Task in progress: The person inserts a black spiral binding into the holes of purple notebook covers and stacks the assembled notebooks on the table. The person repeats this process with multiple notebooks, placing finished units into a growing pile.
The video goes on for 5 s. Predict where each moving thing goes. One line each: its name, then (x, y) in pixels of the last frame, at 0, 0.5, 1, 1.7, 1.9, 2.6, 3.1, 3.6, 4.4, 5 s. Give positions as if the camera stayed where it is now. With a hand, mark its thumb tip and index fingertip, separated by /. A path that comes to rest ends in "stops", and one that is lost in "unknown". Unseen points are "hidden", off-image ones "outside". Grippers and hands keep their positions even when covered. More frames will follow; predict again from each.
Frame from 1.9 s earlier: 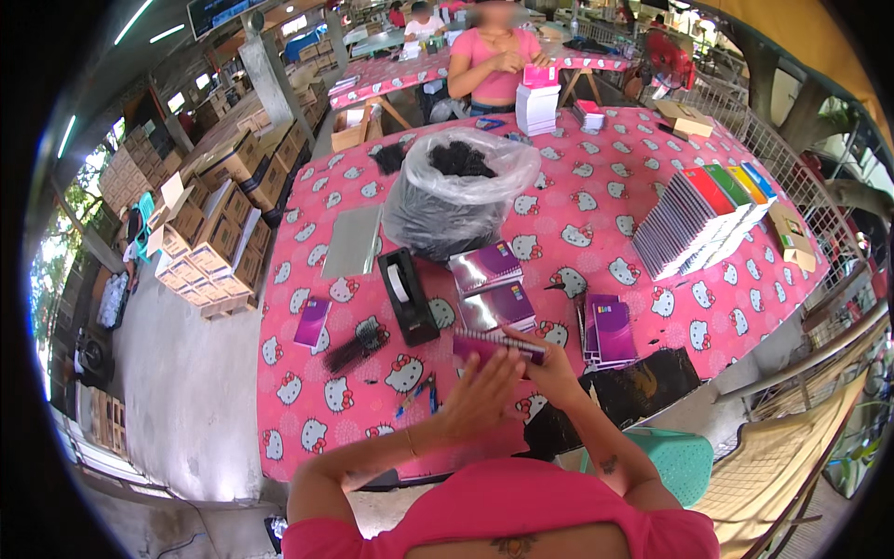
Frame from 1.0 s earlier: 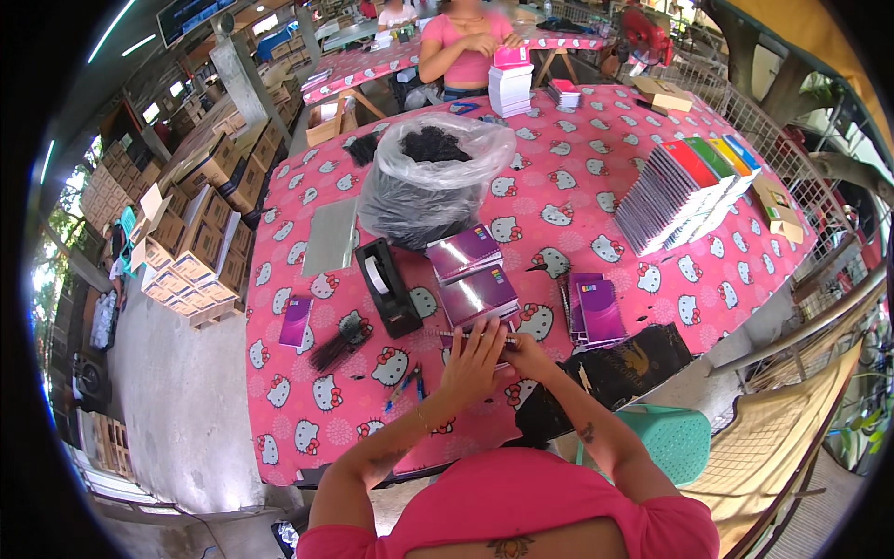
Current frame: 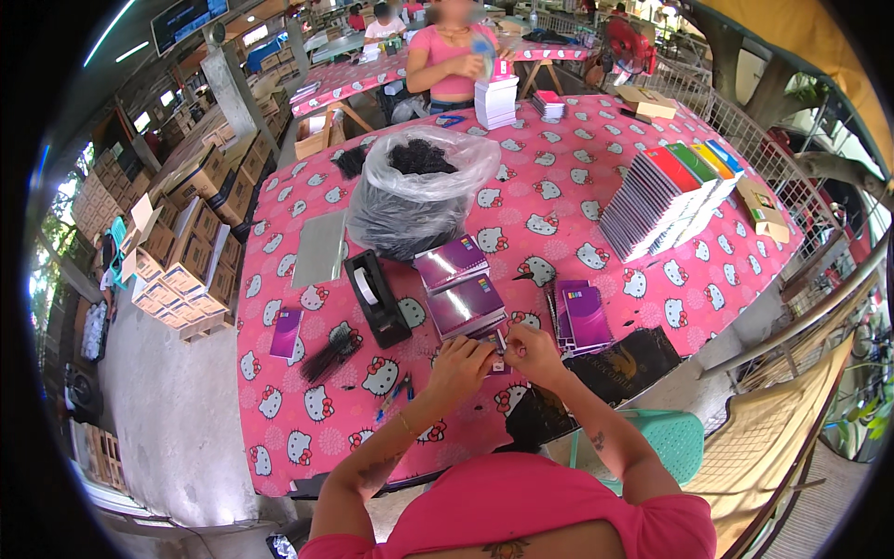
purple notebook: (482, 351) (589, 290) (582, 309) stops
black spiral coil: (482, 341) (572, 293) (564, 310) stops
black spiral coil: hidden hidden hidden hidden hidden hidden (345, 370) (417, 361) (424, 342) (449, 342)
left hand: (494, 359)/(493, 348) (480, 379)/(485, 364) (484, 373)/(485, 362) (478, 365)/(481, 356) (475, 361)/(476, 354) (399, 350)/(398, 336) (381, 365)/(380, 354) (432, 365)/(429, 356) (460, 364)/(438, 330) (474, 372)/(457, 329)
right hand: (510, 346)/(514, 345) (582, 325)/(583, 300) (520, 365)/(519, 338) (515, 377)/(516, 357) (512, 373)/(510, 355) (495, 359)/(499, 337) (491, 363)/(483, 348) (490, 359)/(481, 347) (481, 361)/(473, 345) (486, 360)/(481, 342)

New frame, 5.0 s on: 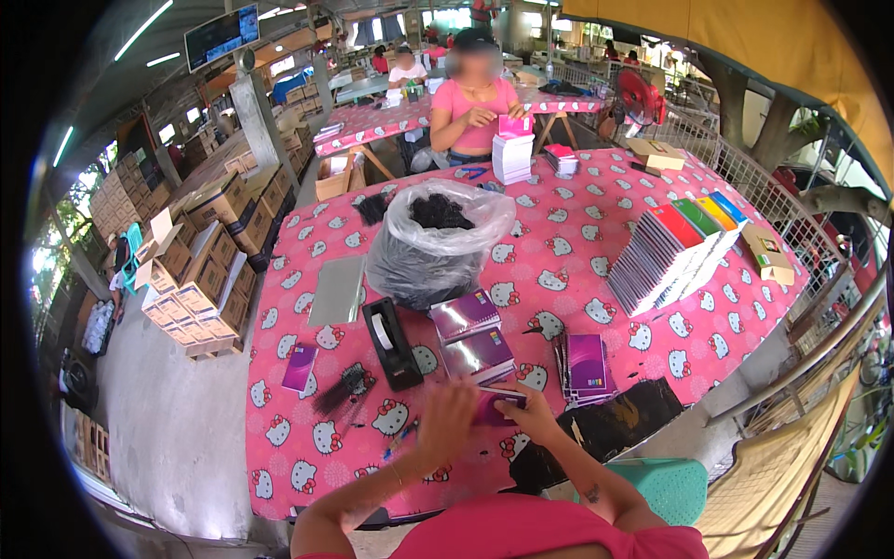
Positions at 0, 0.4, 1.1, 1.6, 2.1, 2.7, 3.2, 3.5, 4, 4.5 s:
purple notebook: (492, 401) (489, 400) (487, 400) (485, 404) (484, 402) (485, 402) (514, 398) (537, 415) (542, 421) (586, 358)
black spiral coil: (458, 390) (465, 392) (470, 395) (464, 399) (459, 400) (474, 399) (528, 400) (525, 419) (529, 426) (570, 358)
left hand: (481, 419)/(467, 378) (500, 412)/(478, 366) (495, 414)/(487, 384) (497, 411)/(494, 388) (496, 408)/(496, 396) (496, 410)/(495, 401) (508, 413)/(507, 396) (500, 431)/(501, 410) (488, 428)/(490, 411) (482, 418)/(491, 394)
right hand: (493, 408)/(489, 391) (494, 407)/(489, 381) (490, 413)/(484, 397) (488, 412)/(484, 398) (509, 407)/(505, 394) (512, 403)/(513, 397) (555, 379)/(558, 360) (528, 410)/(537, 381) (537, 433)/(541, 409) (577, 384)/(581, 354)

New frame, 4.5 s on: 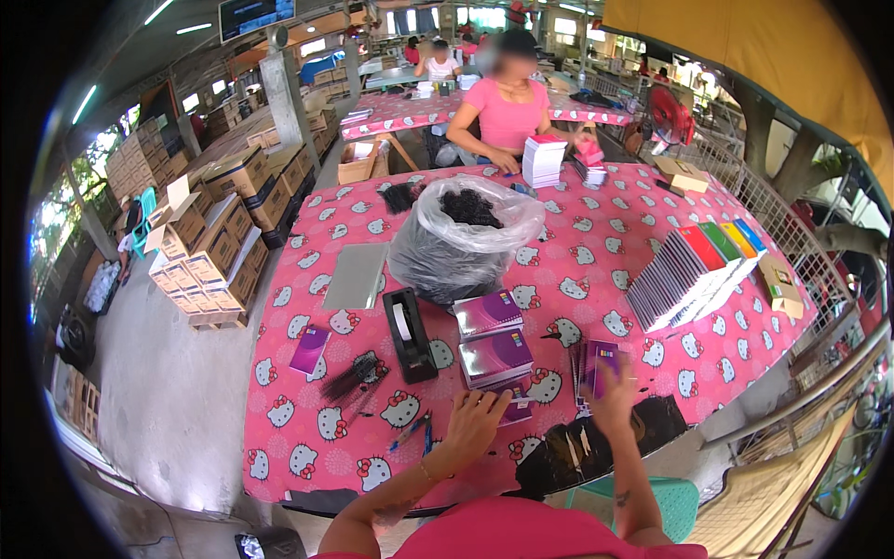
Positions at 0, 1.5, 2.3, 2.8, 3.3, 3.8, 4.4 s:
purple notebook: (499, 401) (498, 403) (498, 401) (500, 402) (508, 399) (517, 405) (519, 407)
black spiral coil: hidden (358, 384) (438, 407) (444, 401) (456, 387) (477, 387) (487, 392)
left hand: (495, 418)/(507, 395) (374, 391)/(366, 386) (451, 408)/(450, 401) (460, 402)/(458, 391) (492, 420)/(474, 382) (502, 410)/(484, 365) (522, 414)/(505, 363)
right hand: (590, 393)/(599, 365) (506, 413)/(506, 399) (506, 411)/(500, 397) (506, 413)/(500, 400) (509, 406)/(506, 391) stops

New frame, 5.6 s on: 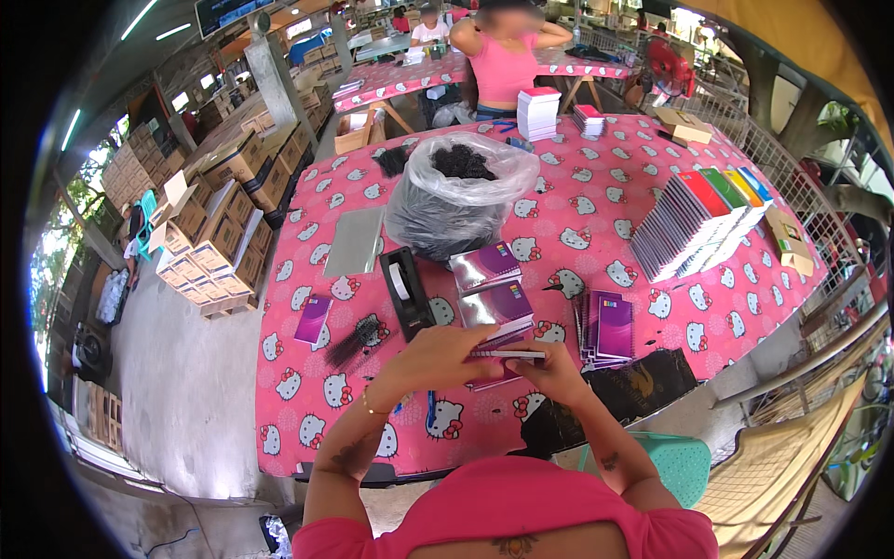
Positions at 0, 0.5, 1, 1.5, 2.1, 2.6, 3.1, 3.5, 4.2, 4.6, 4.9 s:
black spiral coil: (475, 354) (490, 336) (477, 337) (477, 340) (479, 349) (486, 337) (476, 341) (485, 335) (486, 350) (476, 353) (492, 347)
left hand: (496, 372)/(488, 344) (512, 375)/(485, 321) (496, 348)/(490, 321) (491, 347)/(487, 337) (495, 356)/(479, 352) (512, 373)/(490, 319) (526, 391)/(511, 335) (521, 352)/(512, 314) (511, 362)/(510, 341) (510, 361)/(509, 349) (509, 362)/(507, 351)
right hand: (510, 364)/(501, 349) (506, 353)/(500, 335) (508, 358)/(502, 341) (511, 358)/(507, 341) (511, 363)/(505, 346) (504, 352)/(501, 332) (507, 358)/(500, 335) (508, 357)/(500, 336) (502, 368)/(499, 359) (523, 359)/(518, 347) (525, 359)/(522, 353)

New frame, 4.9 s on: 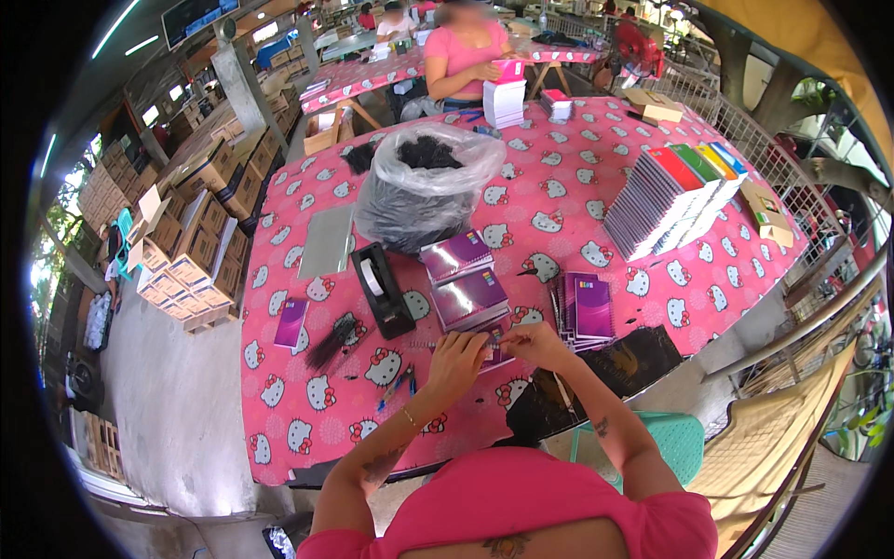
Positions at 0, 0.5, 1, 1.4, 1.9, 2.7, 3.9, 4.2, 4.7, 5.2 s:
purple notebook: (478, 345) (503, 347) (590, 302) stops
black spiral coil: (471, 338) (500, 338) (573, 303) stops
black spiral coil: hidden hidden hidden hidden (346, 345) (417, 350) (440, 326) (445, 327) (442, 325) (446, 334)
left hand: (488, 352)/(486, 341) (512, 350)/(516, 330) (482, 374)/(485, 359) (472, 357)/(476, 344) (370, 345)/(364, 333) (434, 349)/(432, 343) (474, 355)/(448, 314) (458, 336)/(449, 318) (481, 350)/(447, 307) (461, 344)/(455, 328)
right hand: (505, 347)/(501, 341) (527, 347)/(522, 333) (566, 342)/(581, 309) (489, 359)/(492, 328) (489, 354)/(488, 344) (487, 352)/(481, 340) (487, 349)/(483, 334) (488, 348)/(483, 331) (486, 346)/(481, 329) (493, 350)/(485, 336)

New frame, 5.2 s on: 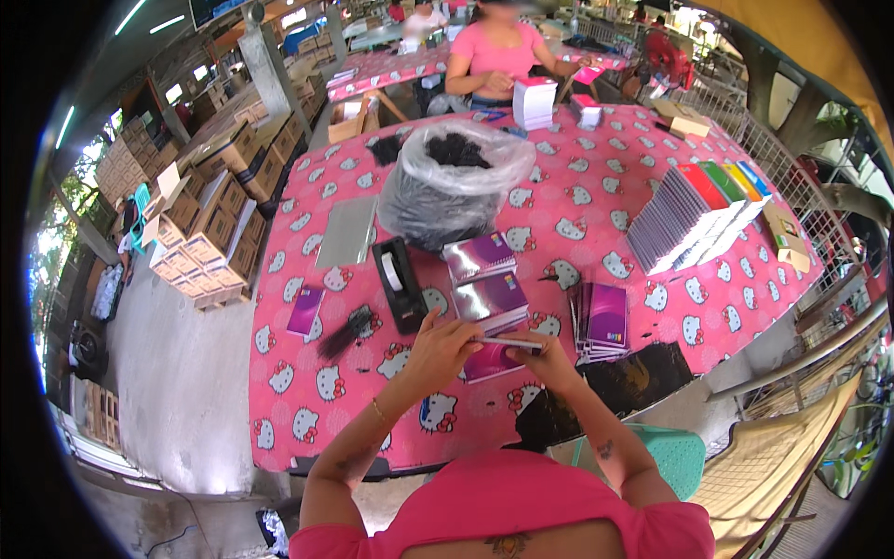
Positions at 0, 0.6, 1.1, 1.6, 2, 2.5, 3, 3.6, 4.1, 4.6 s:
purple notebook: (504, 342) (481, 349) (495, 347) (496, 348) (492, 351) (492, 358) (490, 354) (490, 356) (498, 346) (499, 347)
left hand: (478, 346)/(474, 330) (470, 358)/(469, 347) (476, 356)/(475, 347) (482, 350)/(476, 327) (494, 362)/(472, 317) (500, 346)/(477, 297) (489, 358)/(486, 350) (508, 368)/(486, 320) (520, 375)/(506, 324) (505, 352)/(506, 337)
right hand: (509, 355)/(502, 339) (488, 358)/(489, 338) (509, 360)/(503, 330) (501, 359)/(498, 346) (492, 359)/(488, 345) (486, 366)/(482, 351) (490, 363)/(487, 352) (483, 372)/(479, 360) (498, 354)/(494, 343) (496, 359)/(492, 348)

